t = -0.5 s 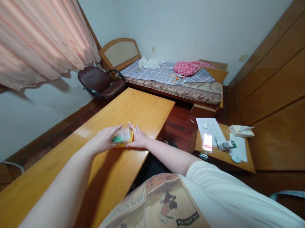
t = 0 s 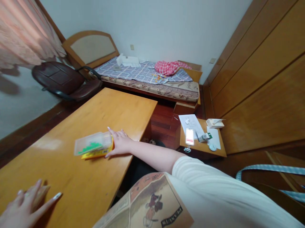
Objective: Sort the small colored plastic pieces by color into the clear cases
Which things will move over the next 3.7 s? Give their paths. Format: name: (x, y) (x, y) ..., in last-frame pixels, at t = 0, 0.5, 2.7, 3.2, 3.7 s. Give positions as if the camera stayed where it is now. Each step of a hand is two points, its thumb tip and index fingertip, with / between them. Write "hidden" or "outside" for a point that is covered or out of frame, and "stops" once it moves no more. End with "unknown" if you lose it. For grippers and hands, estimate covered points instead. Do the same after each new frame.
clear case for green pieces: (93, 144) (75, 159) outside stops
clear case for brown pieces: (94, 149) (78, 166) outside stops
small clear case with label: hidden (2, 193) outside stops
right hand: (104, 158)/(108, 127) (94, 169)/(88, 136) (41, 186)/(47, 163) (57, 179)/(61, 164) (52, 192)/(52, 185)

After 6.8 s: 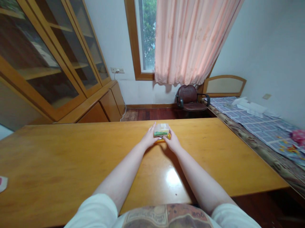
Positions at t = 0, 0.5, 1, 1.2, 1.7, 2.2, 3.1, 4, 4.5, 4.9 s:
clear case for blue pieces: hidden hidden (160, 134) (160, 135) (157, 149) (162, 145) (162, 141) stops
clear case for green pieces: (161, 131) (156, 133) (142, 139) (138, 141) (137, 140) (143, 134) stops
clear case for brown pieces: (161, 135) (156, 137) (143, 143) (138, 145) (138, 144) (143, 138) stops
small clear case with label: (163, 127) (157, 129) (143, 135) (139, 137) (138, 137) (144, 131) (152, 149) (154, 153) (153, 150) (156, 147)
left hand: (160, 138)/(155, 123) (153, 140)/(151, 126) unknown
right hand: (164, 137)/(167, 127) (158, 140)/(162, 128) (150, 145)/(151, 131) (159, 140)/(161, 125) (159, 155)/(159, 141) (162, 151)/(164, 139) (157, 153)/(156, 145) (156, 152)/(156, 152) (157, 153)/(156, 148) (155, 155)/(158, 144)

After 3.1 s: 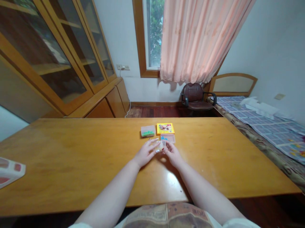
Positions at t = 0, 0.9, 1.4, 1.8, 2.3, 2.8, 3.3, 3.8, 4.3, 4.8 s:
small clear case with label: (158, 146) (159, 149) (159, 147) (162, 144) (156, 146) (157, 148) (154, 146) (153, 142) stops
left hand: (157, 151)/(161, 143) (158, 151)/(162, 148) (157, 152)/(159, 141) (159, 149)/(158, 138) (157, 149)/(159, 144) (159, 149)/(162, 146) (155, 145)/(158, 145) (153, 146)/(152, 137) (150, 150)/(152, 138) (152, 147)/(149, 137)
right hand: (162, 150)/(161, 142) (161, 149)/(161, 149) (163, 150)/(162, 145) (160, 151)/(164, 141) (160, 151)/(159, 142) (159, 151)/(156, 144) (156, 146)/(154, 141) (159, 145)/(156, 140) (161, 146)/(156, 141) (156, 150)/(156, 139)

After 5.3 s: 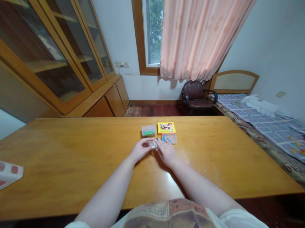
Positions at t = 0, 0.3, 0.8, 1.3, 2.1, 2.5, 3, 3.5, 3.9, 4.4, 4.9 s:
clear case for blue pieces: (169, 139) (169, 139) (169, 138) (176, 139) stops
clear case for green pieces: (149, 130) (149, 130) (149, 130) (148, 132) (155, 143) (156, 146) (156, 146) (156, 146) (154, 144) (154, 143) (154, 145)
small clear case with label: (152, 144) (129, 131) (126, 133) stops
left hand: (153, 147)/(153, 139) (131, 134)/(127, 130) (138, 137)/(134, 128) (144, 138)/(148, 132) (159, 148)/(153, 135) (159, 146)/(156, 143) (159, 146)/(157, 142) (158, 145)/(156, 144) (158, 146)/(152, 137) (154, 149)/(153, 134) (152, 151)/(156, 138)
right hand: (157, 150)/(153, 141) (160, 148)/(160, 137) (158, 148)/(160, 137) (162, 143)/(165, 135) (159, 149)/(157, 141) (161, 149)/(156, 144) (161, 147)/(156, 145) (162, 144)/(157, 147) (162, 143)/(157, 140) stops

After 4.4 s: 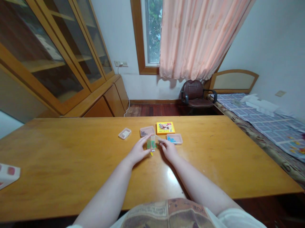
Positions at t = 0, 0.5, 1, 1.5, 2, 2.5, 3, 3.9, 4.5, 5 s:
clear case for green pieces: (152, 142) (153, 145) (153, 144) (120, 131) (110, 136) stops
clear case for brown pieces: (147, 131) (147, 131) (147, 131) (147, 131) (147, 131) (145, 137) (155, 138) (156, 142) (157, 144) (155, 139)
left hand: (152, 149)/(152, 134) (151, 151)/(155, 138) (156, 149)/(154, 138) (121, 134)/(114, 130) (126, 135)/(122, 128) (145, 143)/(143, 133) (155, 146)/(157, 137) (156, 144)/(155, 136) (156, 144)/(155, 136) (154, 147)/(152, 133)
right hand: (161, 144)/(157, 141) (161, 144)/(157, 140) (157, 150)/(154, 141) (159, 147)/(160, 136) (159, 147)/(158, 137) (159, 147)/(158, 138) (162, 142)/(159, 135) (159, 147)/(156, 139) (162, 143)/(157, 140) (163, 142)/(159, 139)

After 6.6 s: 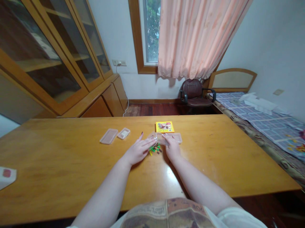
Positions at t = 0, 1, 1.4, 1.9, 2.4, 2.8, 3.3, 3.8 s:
clear case for blue pieces: (174, 138) (174, 138) (173, 139) (159, 141) (156, 145) (157, 145) (153, 141) (154, 145)
clear case for brown pieces: (156, 139) (140, 131) (136, 133) stops
left hand: (148, 148)/(157, 142) (141, 137)/(138, 129) (139, 138)/(134, 132) (153, 145)/(151, 133) (157, 145)/(153, 135) (156, 145)/(153, 134) (152, 148)/(150, 133) (152, 153)/(156, 139)
right hand: (168, 144)/(161, 136) (162, 142)/(165, 132) (169, 145)/(172, 131) (161, 145)/(159, 135) (159, 146)/(157, 141) (160, 144)/(156, 140) (161, 142)/(158, 140) (166, 140)/(162, 136)

